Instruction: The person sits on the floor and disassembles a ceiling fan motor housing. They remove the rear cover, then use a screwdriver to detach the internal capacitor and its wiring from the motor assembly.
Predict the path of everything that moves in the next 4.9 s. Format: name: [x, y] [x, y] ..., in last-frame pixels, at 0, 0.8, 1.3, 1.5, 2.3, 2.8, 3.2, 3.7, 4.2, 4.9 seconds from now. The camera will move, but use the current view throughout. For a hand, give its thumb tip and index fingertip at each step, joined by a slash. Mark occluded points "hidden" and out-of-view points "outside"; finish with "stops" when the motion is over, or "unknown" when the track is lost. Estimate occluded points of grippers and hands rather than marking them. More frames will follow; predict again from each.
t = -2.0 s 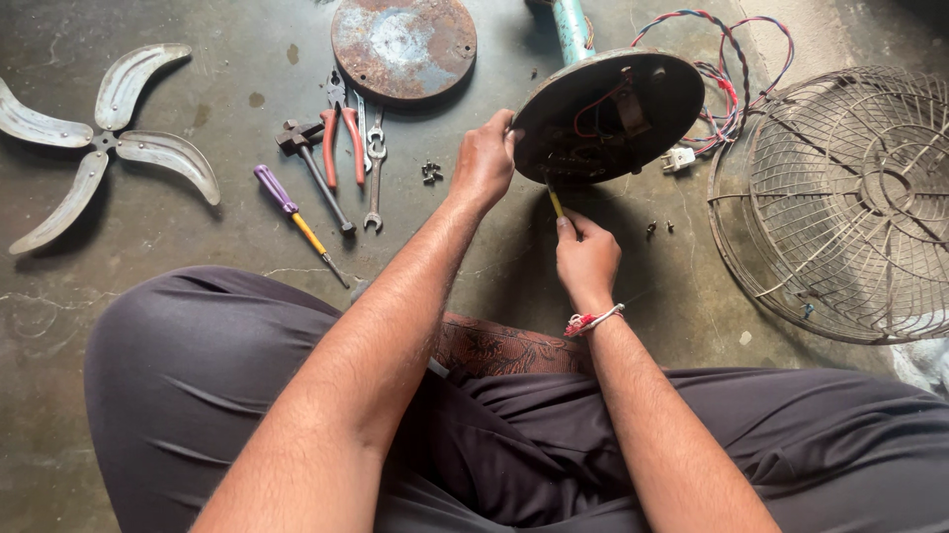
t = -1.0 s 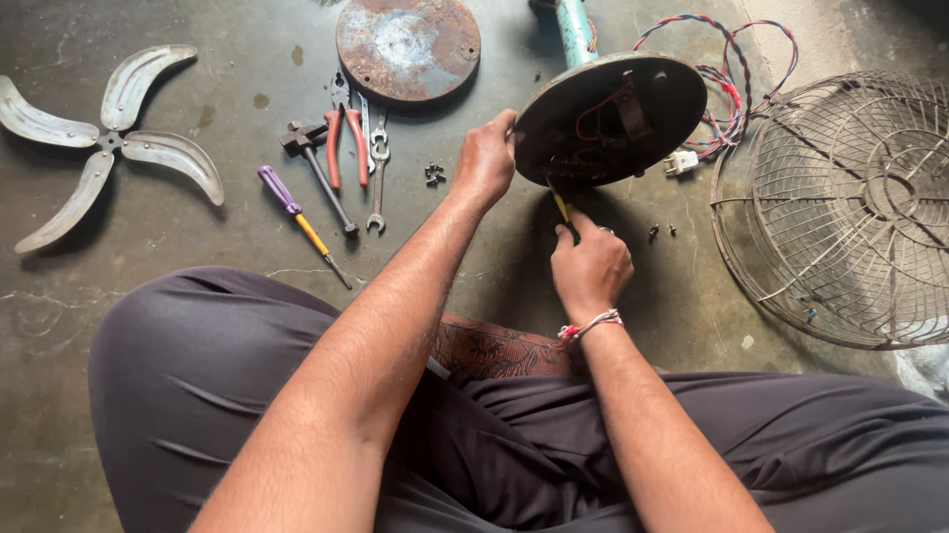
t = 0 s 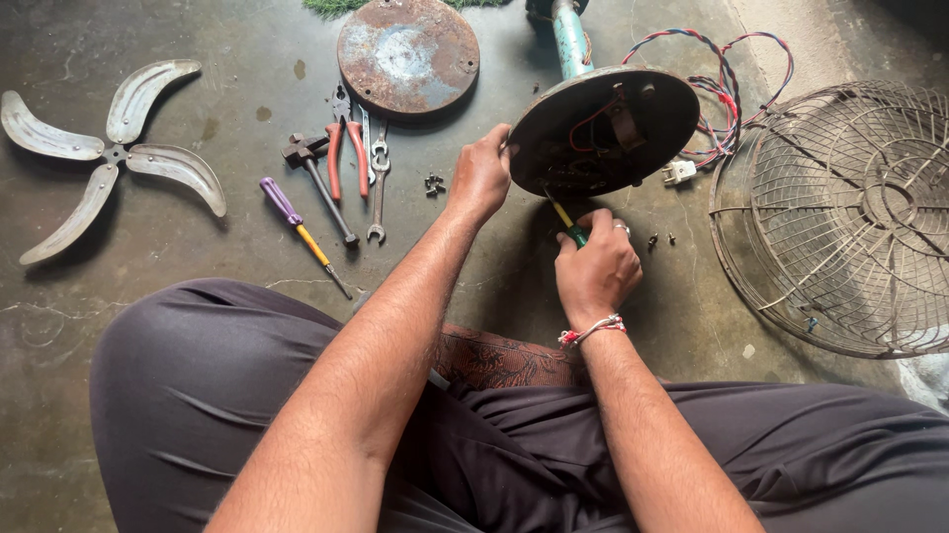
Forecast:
green-handled screwdriver with yellow shaft: [572, 228] [573, 228] [574, 228] [572, 226] [564, 235] [548, 248] [549, 240] [550, 240] [556, 258] [603, 250]
left hand: [508, 145]/[515, 135] [509, 147]/[514, 140] [511, 148]/[514, 138] [511, 150]/[514, 139] [511, 152]/[512, 141] [542, 197]/[528, 216] [550, 175]/[546, 185] [544, 184]/[548, 194] [499, 233]/[494, 227] [502, 203]/[489, 195]
right hand: [567, 235]/[588, 229] [567, 234]/[588, 231] [571, 233]/[594, 229] [576, 224]/[589, 240] [556, 239]/[581, 235] [542, 258]/[559, 246] [545, 249]/[562, 239] [544, 251]/[563, 243] [553, 269]/[572, 263] [609, 252]/[614, 255]

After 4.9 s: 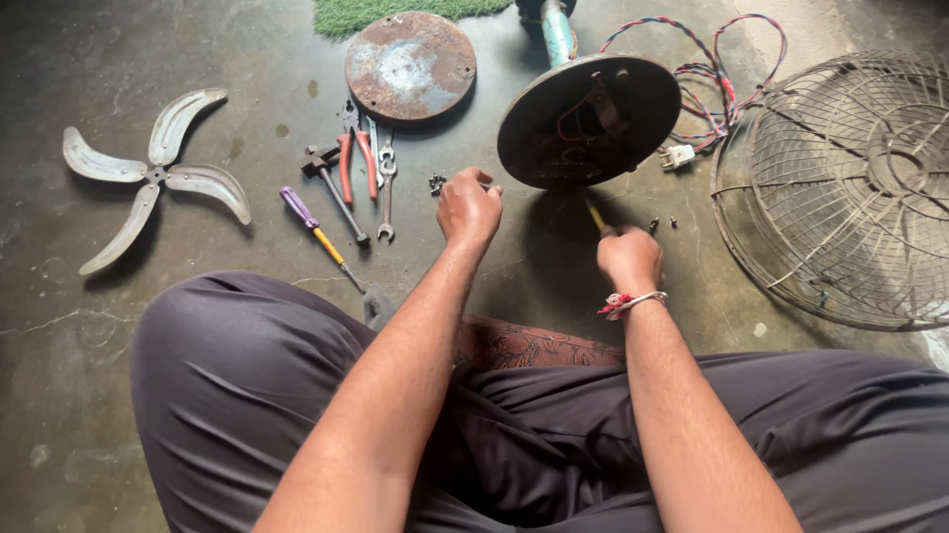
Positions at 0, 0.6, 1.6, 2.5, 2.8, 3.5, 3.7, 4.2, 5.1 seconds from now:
green-handled screwdriver with yellow shaft: [602, 228] [610, 211] stops
left hand: [499, 188]/[486, 182] [518, 157]/[500, 148] [491, 148]/[505, 123] [499, 145]/[502, 126] [500, 150]/[502, 136] [521, 200]/[521, 196] [547, 207]/[542, 204] [555, 214]/[555, 206] [552, 217]/[553, 210]
right hand: [607, 229]/[614, 232] [617, 212]/[613, 215] [605, 216]/[611, 222] [616, 209]/[619, 234] [604, 218]/[625, 228] [611, 219]/[628, 226] [603, 212]/[634, 229] [623, 209]/[623, 230] [623, 210]/[624, 230]

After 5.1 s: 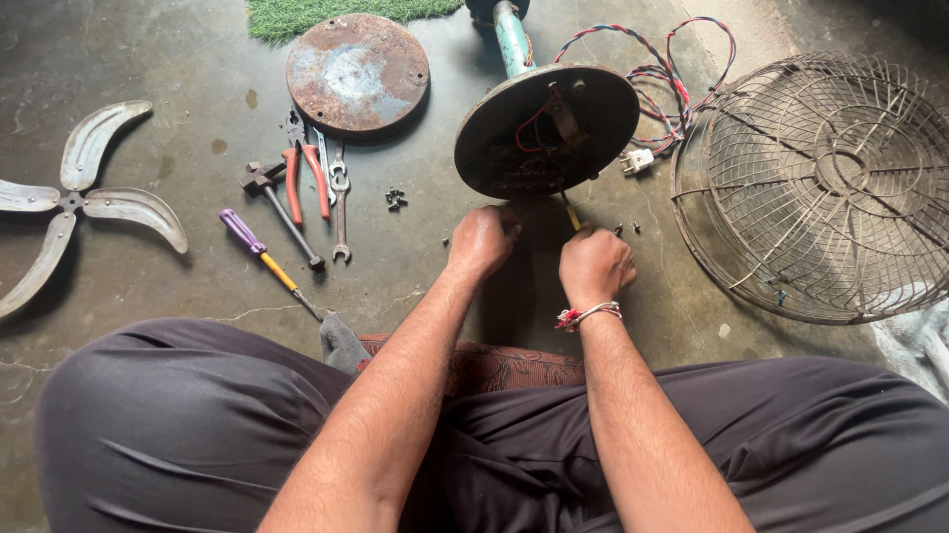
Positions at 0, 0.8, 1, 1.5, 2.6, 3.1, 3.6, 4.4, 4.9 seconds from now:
green-handled screwdriver with yellow shaft: [577, 225] [545, 256] [531, 257] [539, 267] stops
left hand: [514, 230]/[514, 223] [504, 223]/[505, 217] [499, 219]/[499, 216] [457, 200]/[456, 201] [504, 230]/[503, 219] [517, 225]/[513, 220] [505, 215]/[503, 210] [507, 184]/[498, 169] [509, 189]/[501, 165]
right hand: [585, 222]/[587, 241] [546, 262]/[560, 258] [530, 260]/[550, 256] [562, 181]/[570, 194] [515, 224]/[510, 225] [626, 227]/[627, 220] [689, 217]/[680, 215] [560, 179]/[563, 169] [558, 180]/[558, 167]

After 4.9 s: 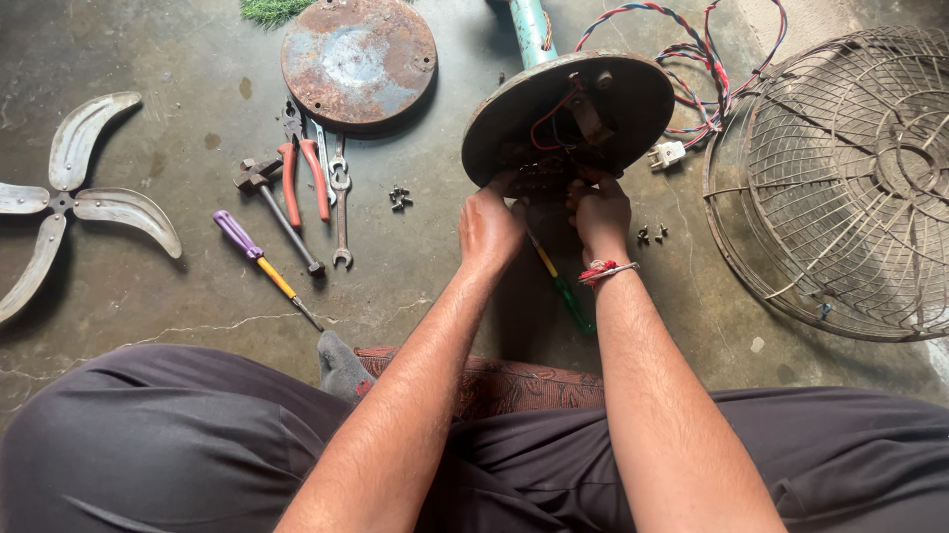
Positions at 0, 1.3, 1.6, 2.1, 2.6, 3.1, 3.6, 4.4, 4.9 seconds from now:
fan body with round black base and teal stem: [568, 121] [568, 121] [568, 121] [568, 121] [568, 121] [568, 131] [547, 132] [486, 131] [474, 130]
dark switch assembly with wires: [547, 176] [548, 185] [554, 188] [552, 183] [550, 190] [544, 182] [544, 182] [544, 182] [503, 175]
left hand: [522, 200]/[512, 173] [522, 195]/[515, 177] [530, 182]/[520, 168] [523, 170]/[515, 165] [523, 185]/[520, 167] [503, 125]/[478, 92] [446, 142]/[444, 128] [442, 182]/[428, 196] [510, 192]/[484, 133]
right hand: [577, 186]/[577, 171] [591, 195]/[590, 177] [600, 182]/[597, 172] [608, 175]/[602, 160] [594, 196]/[585, 178] [615, 187]/[624, 170] [614, 183]/[626, 146] [581, 141]/[589, 82] [576, 143]/[596, 83]

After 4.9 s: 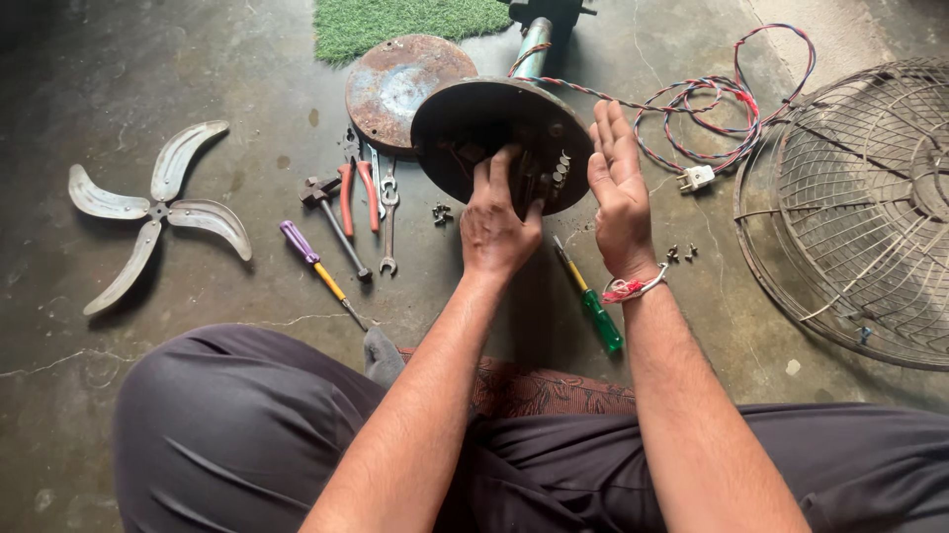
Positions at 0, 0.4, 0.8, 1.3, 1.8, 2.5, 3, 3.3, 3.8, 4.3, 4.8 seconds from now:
fan body with round black base and teal stem: [503, 147] [499, 155] [492, 159] [484, 151] [477, 154] stops
green-handled screwdriver with yellow shaft: [586, 292] [586, 292] [589, 289] [580, 239] [579, 245] [564, 224] [563, 223] [559, 220] [557, 232] [558, 221] [555, 221]
dark switch assembly with wires: [526, 175] [508, 187] [482, 192] [461, 185] [443, 191] [452, 187] [452, 190] [448, 188] [446, 190] stops
left hand: [534, 203]/[511, 148] [507, 182]/[500, 139] [494, 177]/[487, 141] [484, 169]/[482, 134] stops
right hand: [596, 158]/[615, 103] [599, 229]/[614, 223] [598, 296]/[607, 291] [586, 242]/[594, 229] [586, 250]/[591, 231] [578, 241]/[573, 208] [575, 240]/[570, 207] [572, 240]/[568, 209] [569, 243]/[565, 219] [569, 239]/[567, 209] [566, 237]/[564, 200]

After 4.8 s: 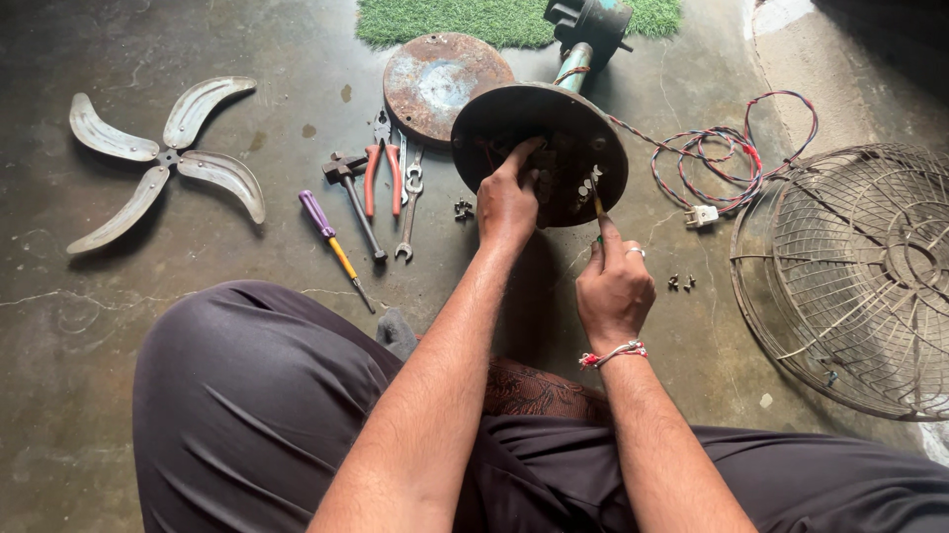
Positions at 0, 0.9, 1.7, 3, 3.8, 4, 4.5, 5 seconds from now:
green-handled screwdriver with yellow shaft: [603, 227] [603, 233] [618, 232] [605, 244] [600, 252] [602, 251] [601, 253] [600, 241]
dark switch assembly with wires: [547, 175] [546, 174] [560, 176] [568, 177] [559, 181] stops
left hand: [532, 170]/[536, 136] [532, 170]/[534, 135] [548, 174]/[553, 142] [557, 179]/[562, 146] [550, 183]/[558, 151] stops
right hand: [598, 245]/[604, 212] [598, 250]/[606, 221] [611, 249]/[621, 223] [601, 254]/[604, 232] [610, 254]/[598, 239] [605, 251]/[608, 232] [612, 253]/[598, 241] [603, 257]/[598, 233]

